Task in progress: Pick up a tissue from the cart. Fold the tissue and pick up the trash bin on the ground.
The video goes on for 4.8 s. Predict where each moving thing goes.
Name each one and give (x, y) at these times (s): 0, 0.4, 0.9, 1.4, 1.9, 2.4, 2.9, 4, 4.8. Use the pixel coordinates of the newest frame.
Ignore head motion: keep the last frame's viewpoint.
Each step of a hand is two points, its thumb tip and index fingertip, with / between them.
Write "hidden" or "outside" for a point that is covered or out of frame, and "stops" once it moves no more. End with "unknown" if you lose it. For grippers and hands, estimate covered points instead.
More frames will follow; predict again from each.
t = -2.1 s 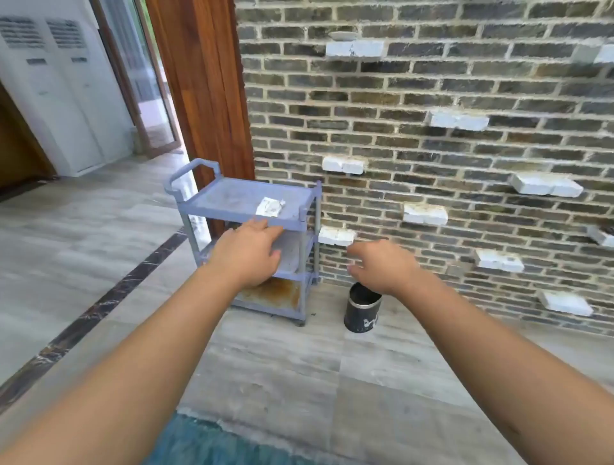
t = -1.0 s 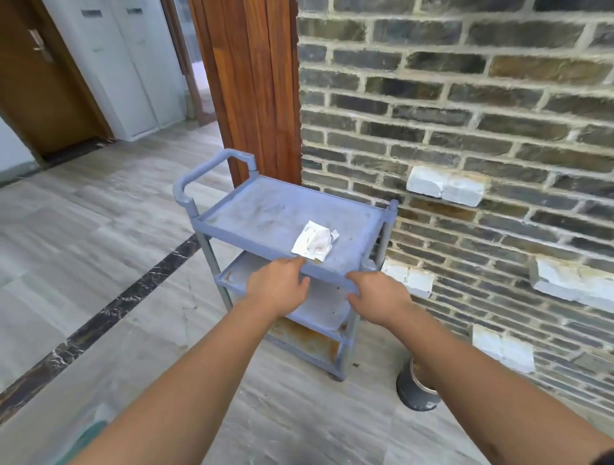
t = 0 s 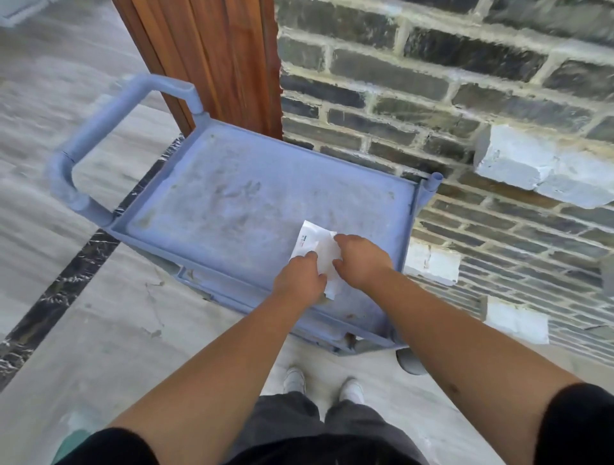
white tissue: (326, 253) (324, 252) (336, 250) (382, 254) (536, 345) outside (583, 403) (463, 355) (488, 351)
black trash bin with metal rim: (410, 361) (410, 361) (410, 361) (410, 361) (410, 361) (410, 361) (410, 361) (432, 334) (435, 360)
left hand: (322, 272)/(313, 257) (319, 266)/(312, 261) (325, 254)/(328, 256) (367, 249)/(367, 245) (509, 329)/(508, 333) outside (570, 390)/(574, 390) (452, 382)/(444, 368) (439, 358)/(434, 356)
right hand: (336, 258)/(338, 243) (333, 249)/(335, 241) (341, 254)/(341, 237) (395, 252)/(398, 254) (559, 356)/(554, 357) outside (606, 410)/(611, 413) (466, 356)/(466, 352) (491, 353)/(493, 351)

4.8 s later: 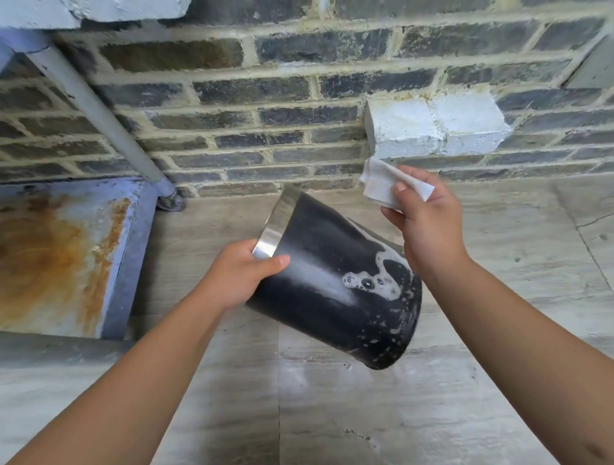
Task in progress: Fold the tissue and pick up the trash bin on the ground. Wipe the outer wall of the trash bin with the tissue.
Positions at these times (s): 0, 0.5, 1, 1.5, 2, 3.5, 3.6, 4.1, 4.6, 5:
white tissue: (391, 183) (400, 216) (360, 252) (329, 249) (304, 247) (283, 321) (304, 289) (344, 251) (342, 247) (323, 294)
black trash bin with metal rim: (336, 279) (324, 291) (322, 304) (323, 307) (321, 311) (329, 296) (329, 298) (327, 299) stops
left hand: (288, 258)/(285, 261) (282, 289)/(249, 226) (277, 338)/(277, 277) (309, 311)/(307, 267) (302, 312)/(284, 262) (287, 269)/(287, 239) (289, 266)/(289, 238) (292, 273)/(288, 240) stops
right hand: (399, 185)/(399, 171) (401, 222)/(394, 206) (366, 258)/(355, 241) (328, 276)/(324, 249) (308, 275)/(299, 246) (298, 338)/(284, 324) (321, 285)/(305, 275) (338, 263)/(337, 237) (344, 268)/(335, 257) (326, 323)/(319, 304)

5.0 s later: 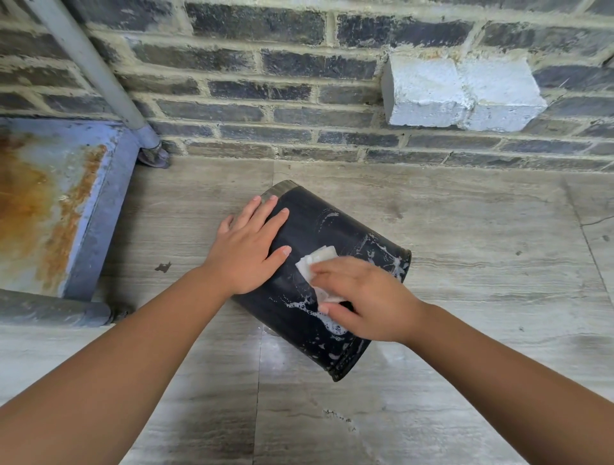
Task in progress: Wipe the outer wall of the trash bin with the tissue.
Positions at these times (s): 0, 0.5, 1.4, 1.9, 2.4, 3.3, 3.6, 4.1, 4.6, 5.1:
white tissue: (319, 268) (338, 218) (329, 256) (358, 232) (315, 310) (356, 308) (326, 341) (352, 257) (347, 258) (342, 258)
black trash bin with metal rim: (315, 278) (310, 280) (310, 280) (310, 278) (313, 275) (314, 272) (315, 272) (318, 270) (325, 258) (324, 261)
left hand: (288, 245)/(283, 208) (294, 243)/(283, 212) (295, 242)/(290, 207) (301, 237)/(300, 206) (303, 231)/(302, 202) (308, 227)/(304, 199) (309, 227)/(305, 199) (291, 282)/(305, 232) (301, 238)/(318, 211) (303, 234)/(320, 209)
right hand: (320, 300)/(313, 279) (348, 224)/(342, 219) (360, 273)/(332, 252) (378, 255)/(352, 236) (357, 329)/(322, 309) (386, 332)/(357, 320) (343, 357)/(332, 351) (379, 268)/(355, 252) (316, 366)/(312, 373) (368, 280)/(343, 266)

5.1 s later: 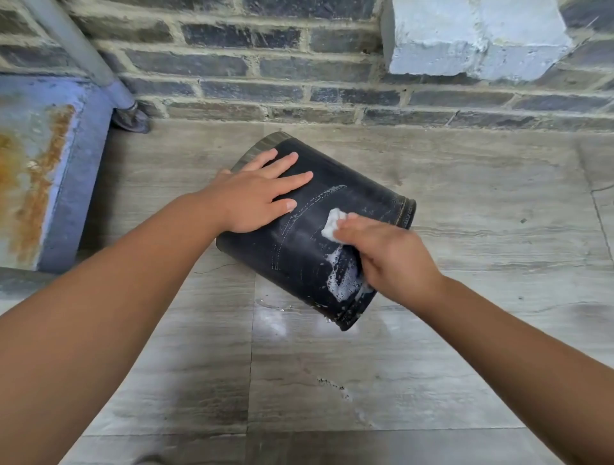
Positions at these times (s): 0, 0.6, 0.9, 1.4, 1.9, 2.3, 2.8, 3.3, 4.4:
white tissue: (334, 225) (294, 340) (355, 176) (309, 199) (282, 244) (267, 212) (342, 216) (363, 220) (312, 303)
left hand: (292, 200)/(310, 172) (291, 203)/(310, 173) (289, 206)/(308, 176) (280, 197)/(307, 176) (276, 189)/(301, 171) (281, 172)/(296, 164) (297, 203)/(296, 162) (328, 223)/(330, 170) (330, 219)/(332, 168)
right hand: (362, 248)/(335, 234) (327, 329)/(295, 333) (372, 181)/(364, 172) (328, 214)/(323, 215) (314, 244)/(293, 240) (289, 224)/(277, 218) (369, 227)/(355, 216) (374, 248)/(362, 236) (337, 319)/(317, 320)

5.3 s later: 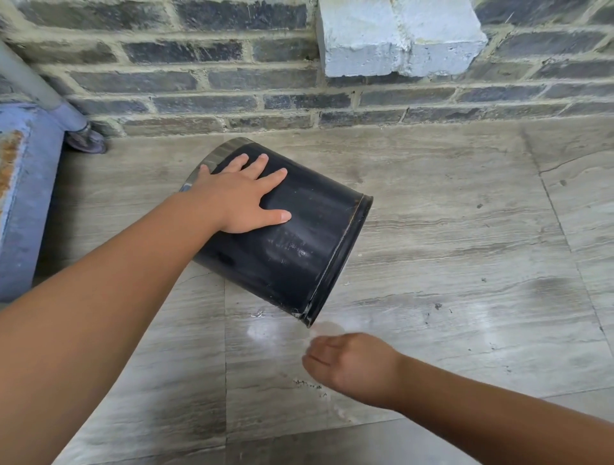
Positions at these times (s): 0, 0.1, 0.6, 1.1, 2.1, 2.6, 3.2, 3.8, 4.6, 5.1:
white tissue: (324, 332) (316, 360) (328, 239) (281, 309) (294, 258) (306, 180) (320, 176) (273, 131) (257, 216) (315, 134)
black trash bin with metal rim: (278, 228) (278, 228) (276, 232) (276, 224) (252, 232) (250, 221) (253, 204) (256, 190) (260, 184) (261, 190)
left hand: (290, 213)/(285, 167) (290, 213)/(286, 168) (288, 216)/(284, 167) (208, 208)/(175, 152) (171, 190)/(179, 197) (200, 209)/(203, 175) (200, 161)/(205, 143) (209, 130)/(215, 120) (211, 157)/(204, 128) (226, 141)/(215, 124)
right hand: (326, 364)/(313, 364) (335, 371)/(314, 375) (349, 255)/(324, 250) (302, 318)/(287, 325) (316, 272)/(293, 268) (334, 187)/(314, 165) (335, 205)/(315, 198) (301, 160)/(278, 130) (274, 235)/(260, 232) (345, 167)/(316, 137)

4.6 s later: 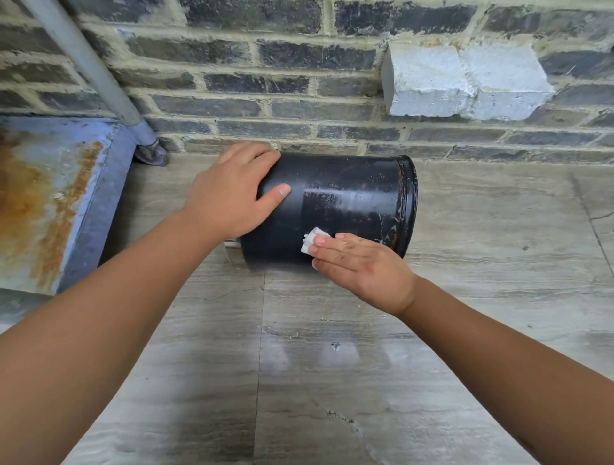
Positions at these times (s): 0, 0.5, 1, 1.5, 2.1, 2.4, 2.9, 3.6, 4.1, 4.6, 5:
white tissue: (315, 241) (380, 169) (368, 193) (337, 257) (366, 232) (339, 298) (380, 187) (351, 316) (384, 213) (355, 239) (370, 185)
black trash bin with metal rim: (321, 211) (319, 216) (320, 229) (319, 227) (317, 246) (319, 244) (318, 240) stops
left hand: (283, 183)/(275, 155) (296, 169)/(282, 150) (297, 187)/(282, 161) (297, 178)/(278, 165) (318, 210)/(300, 179) (319, 202)/(301, 174) (319, 193)/(306, 172) stops
right hand: (330, 261)/(316, 257) (407, 201)/(382, 171) (384, 230)/(358, 212) (362, 281)/(330, 272) (390, 255)/(366, 240) (365, 310)/(342, 307) (409, 212)/(387, 190) (378, 329)/(355, 320) (392, 200)/(393, 178) (365, 247)/(361, 237) (386, 187)/(371, 171)

